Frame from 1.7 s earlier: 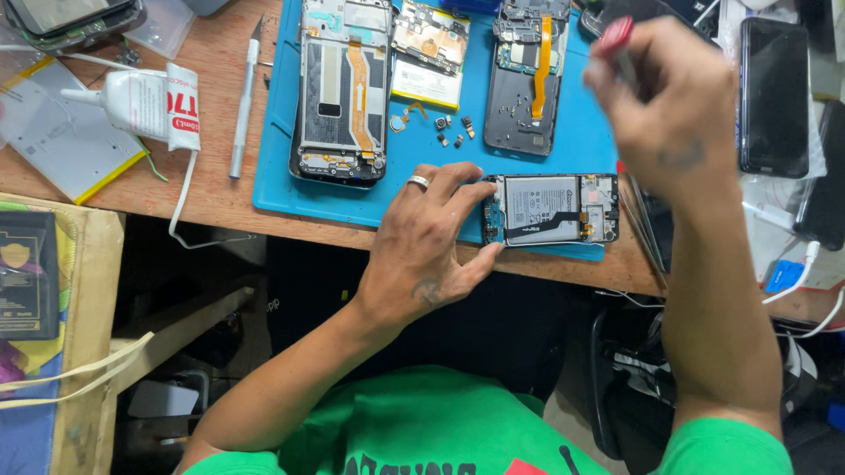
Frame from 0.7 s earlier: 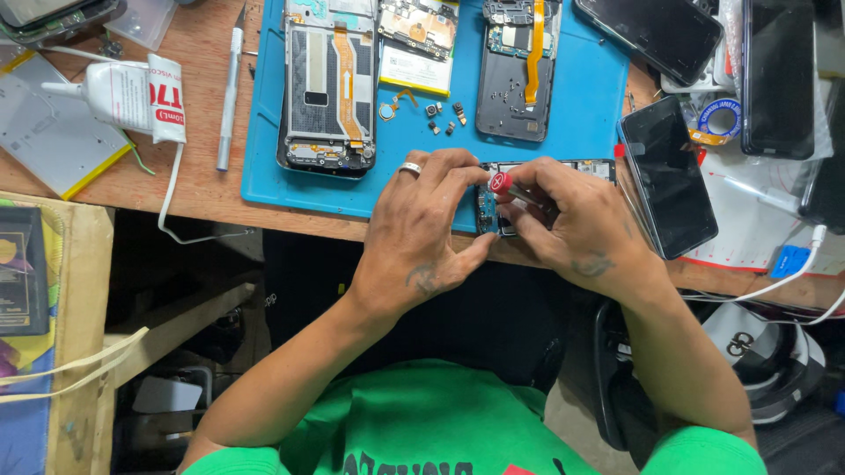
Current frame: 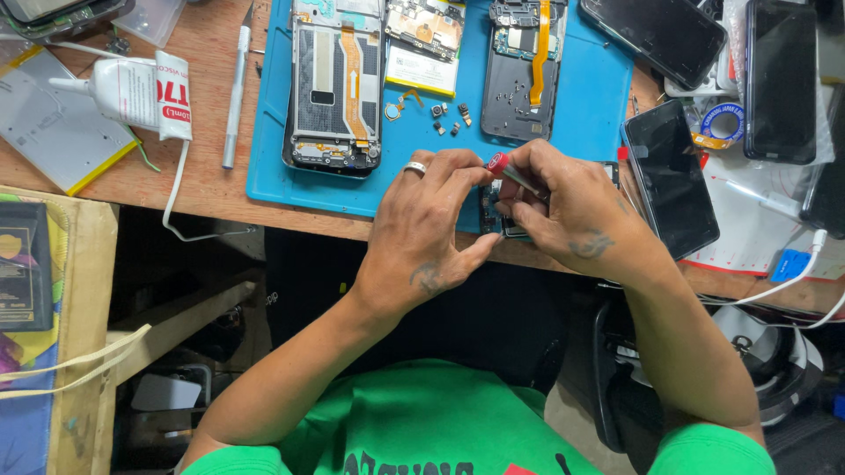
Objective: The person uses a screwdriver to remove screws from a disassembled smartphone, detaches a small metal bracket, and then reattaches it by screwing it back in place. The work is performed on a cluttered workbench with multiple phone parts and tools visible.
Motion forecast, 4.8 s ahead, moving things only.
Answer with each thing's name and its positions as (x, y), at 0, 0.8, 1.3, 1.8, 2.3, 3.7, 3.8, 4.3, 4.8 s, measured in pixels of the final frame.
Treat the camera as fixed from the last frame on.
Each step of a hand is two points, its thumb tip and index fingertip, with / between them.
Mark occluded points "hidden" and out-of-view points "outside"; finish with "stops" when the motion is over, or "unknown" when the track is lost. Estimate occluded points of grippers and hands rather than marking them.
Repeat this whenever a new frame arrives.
left hand: (494, 241)/(486, 177) (491, 240)/(486, 176) (490, 240)/(486, 179) (493, 241)/(488, 177) (493, 241)/(488, 178) (497, 197)/(493, 186) stops
right hand: (512, 203)/(508, 173) (510, 199)/(505, 166) (514, 209)/(517, 189) (516, 209)/(518, 193) (516, 205)/(521, 189) stops

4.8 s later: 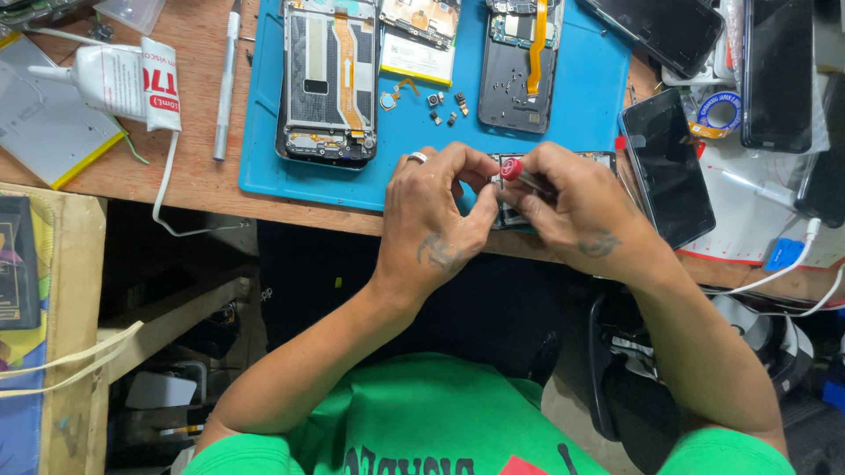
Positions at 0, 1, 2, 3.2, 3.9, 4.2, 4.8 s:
red-capped precision screwdriver: (527, 178) (511, 240) (582, 220) (586, 261) (587, 254) (621, 211) (611, 208)
left hand: (494, 193)/(492, 180) (499, 188)/(497, 179) (487, 179)/(491, 159) (483, 180)/(485, 169) stops
right hand: (515, 197)/(522, 180) (498, 211)/(511, 193) (558, 190)/(570, 179) (559, 230)/(577, 215) (565, 215)/(577, 205) (593, 205)/(599, 177) (573, 214)/(590, 196)

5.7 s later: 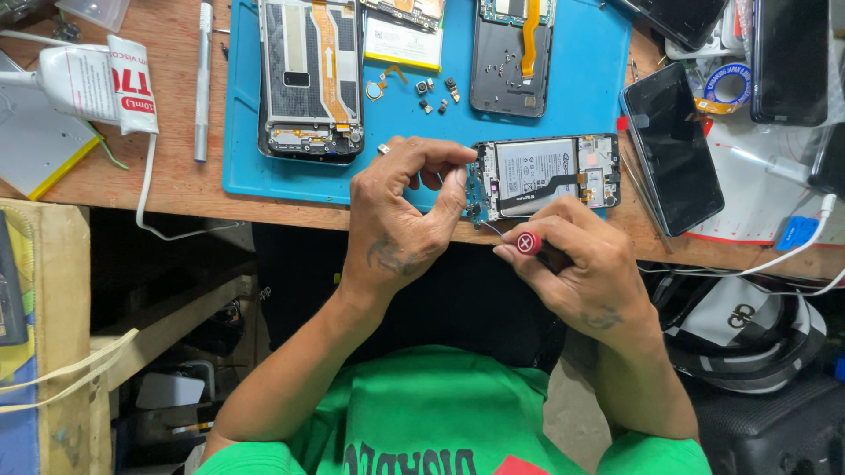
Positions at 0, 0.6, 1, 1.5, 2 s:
red-capped precision screwdriver: (536, 247) (530, 282) (644, 224) (615, 224) (588, 224)
small blue circuit board with thin cable: (474, 194) (473, 201) (478, 216) stops
left hand: (460, 172)/(465, 156) (458, 177)/(465, 162) (465, 194)/(477, 180) (466, 201)/(482, 183) (465, 201)/(483, 180)
right hand: (503, 255)/(510, 240) (499, 298)/(500, 271) (607, 227)/(615, 207) (578, 225)/(601, 217) (573, 232)/(589, 220)

